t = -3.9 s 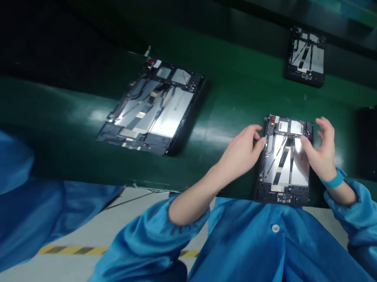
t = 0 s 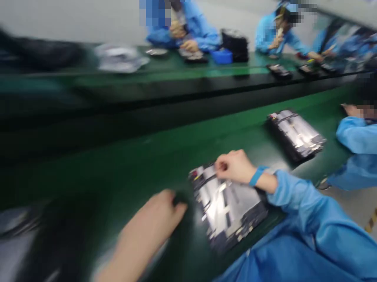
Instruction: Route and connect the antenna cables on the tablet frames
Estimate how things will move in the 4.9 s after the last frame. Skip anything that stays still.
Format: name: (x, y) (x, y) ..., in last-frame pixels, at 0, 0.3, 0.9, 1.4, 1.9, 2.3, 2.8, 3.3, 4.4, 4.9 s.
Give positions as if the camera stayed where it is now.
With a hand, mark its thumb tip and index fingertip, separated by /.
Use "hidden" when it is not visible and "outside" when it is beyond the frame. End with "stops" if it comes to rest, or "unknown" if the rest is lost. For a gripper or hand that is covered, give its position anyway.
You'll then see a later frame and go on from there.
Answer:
open tablet frame with silver panel: (227, 205) (230, 199) (228, 195) stops
right hand: (214, 174)/(215, 173) (225, 172)/(225, 172) (226, 177)/(225, 179) (230, 179)/(227, 181) (227, 180)/(223, 182) (235, 161)/(234, 159) (242, 167)/(243, 165) (242, 164)/(246, 159) (239, 164)/(242, 155) (241, 160)/(245, 151)

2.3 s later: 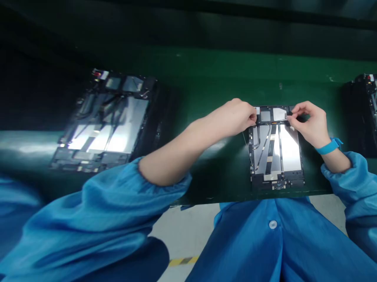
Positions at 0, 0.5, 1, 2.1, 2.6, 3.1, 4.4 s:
left hand: (253, 124)/(251, 130) (262, 138)/(266, 134) (286, 122)/(286, 126) (286, 118)/(287, 123) (272, 112)/(277, 109) (245, 155)/(244, 163) (256, 150)/(249, 138)
right hand: (290, 118)/(291, 116) (293, 127)/(296, 126) (295, 125)/(301, 122) (293, 123)/(299, 115) (296, 120)/(304, 112) (255, 158)/(252, 154) (259, 132)/(254, 138)

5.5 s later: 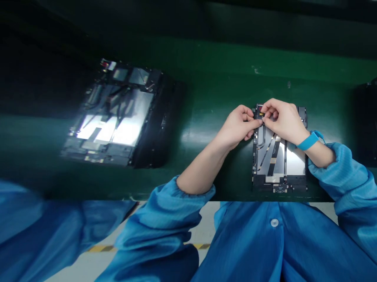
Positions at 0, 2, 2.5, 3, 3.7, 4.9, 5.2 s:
open tablet frame with silver panel: (280, 149) (250, 142) (186, 130) (110, 116) stops
open tablet frame with silver panel: hidden hidden hidden outside (271, 152) stops
left hand: (262, 124)/(251, 115) (233, 145)/(227, 110) unknown
right hand: (268, 119)/(261, 115) (281, 168)/(286, 143) unknown

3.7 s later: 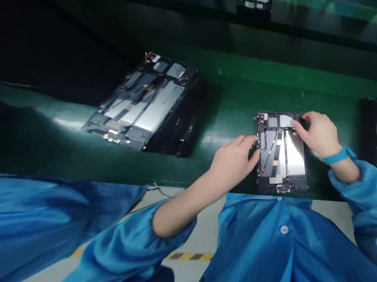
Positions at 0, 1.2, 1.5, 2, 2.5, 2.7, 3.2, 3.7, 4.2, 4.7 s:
open tablet frame with silver panel: (282, 153) (280, 152) (280, 152) (280, 152) (280, 152) (278, 152) (274, 152) (270, 153) stops
left hand: (255, 152)/(255, 144) (257, 135)/(256, 133) (257, 138)/(254, 133) (255, 130)/(254, 133) (258, 129)/(257, 133) (268, 142)/(265, 138) (273, 130)/(274, 129) (283, 125)/(282, 128) (291, 121)/(290, 126) (281, 120)/(281, 124)
right hand: (294, 125)/(301, 123) (282, 138)/(281, 141) (282, 138)/(281, 143) (285, 140)/(283, 142) (293, 126)/(292, 127) (291, 128)/(285, 131) (292, 131)/(297, 129) (295, 129)/(302, 126) (294, 118)/(304, 116) (289, 126)/(294, 119)

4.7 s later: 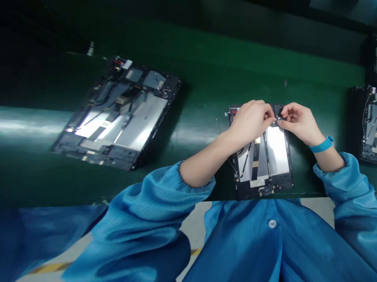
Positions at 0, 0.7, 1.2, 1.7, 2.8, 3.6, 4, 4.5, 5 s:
left hand: (269, 118)/(270, 122) (269, 118)/(269, 123) (219, 136)/(227, 132) (230, 159)/(228, 130) (236, 157)/(226, 142) (234, 155)/(225, 140) (233, 149)/(226, 136) (230, 138)/(222, 123) (241, 125)/(226, 118)
right hand: (277, 124)/(282, 116) (277, 124)/(283, 116) (286, 114)/(292, 108) (246, 162)/(243, 168) (239, 141)/(234, 148) (239, 131)/(232, 138) (237, 132)/(231, 137) (239, 123)/(231, 118) (248, 120)/(239, 116)

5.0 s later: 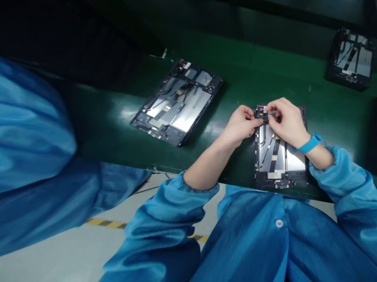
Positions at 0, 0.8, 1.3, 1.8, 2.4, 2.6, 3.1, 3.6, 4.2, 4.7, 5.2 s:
open tablet frame with silver panel: (281, 147) (169, 98) (174, 100) stops
open tablet frame with silver panel: (352, 59) (336, 61) (322, 59) (294, 79) (290, 148) (291, 149) (290, 148) (290, 148) (290, 148) (290, 148) (288, 146)
left hand: (264, 122)/(252, 114) (191, 68)/(177, 44) unknown
right hand: (272, 117)/(265, 113) (317, 89)/(333, 75) (331, 61)/(334, 65) (297, 84)/(307, 80) (288, 111)/(297, 113) (282, 105)/(283, 109) (288, 129)/(286, 133) (290, 131)/(286, 133) (296, 130)/(294, 128) (303, 127)/(299, 126) (309, 128)/(313, 126)

